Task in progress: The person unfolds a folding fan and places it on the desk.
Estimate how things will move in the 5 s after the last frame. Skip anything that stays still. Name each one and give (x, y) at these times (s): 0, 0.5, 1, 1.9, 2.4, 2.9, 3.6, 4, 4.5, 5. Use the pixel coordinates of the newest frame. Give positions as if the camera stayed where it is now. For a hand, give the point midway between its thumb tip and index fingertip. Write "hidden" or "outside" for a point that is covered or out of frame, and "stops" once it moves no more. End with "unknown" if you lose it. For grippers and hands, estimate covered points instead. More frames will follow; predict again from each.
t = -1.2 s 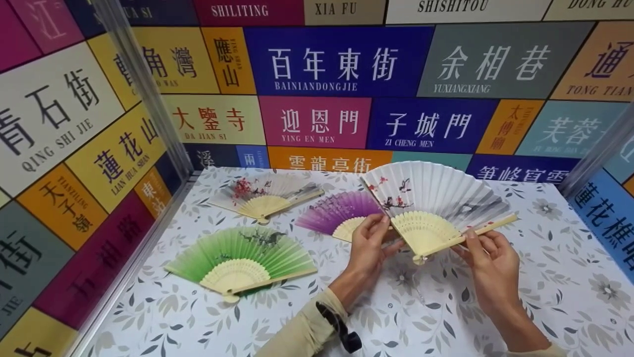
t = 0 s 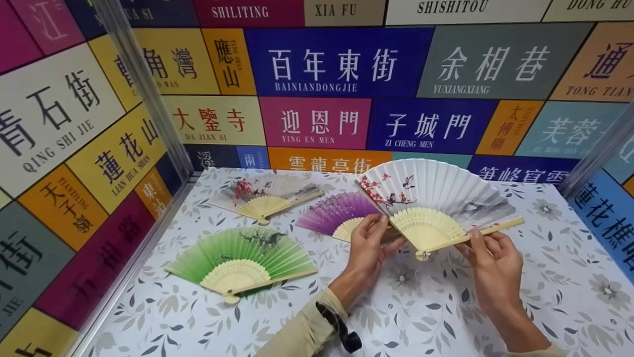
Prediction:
white folding fan with red blossoms: (434, 203) (434, 200) (433, 199) (430, 195) (427, 191) (424, 188) (421, 190) (431, 198) (430, 206) hidden
left hand: (395, 212) (395, 213) (398, 214) (394, 212) (391, 210) (385, 207) (379, 206) (392, 211) (394, 224) unknown
right hand: (480, 224) (484, 223) (485, 224) (483, 224) (482, 224) (477, 226) (472, 228) (455, 232) (450, 237) unknown

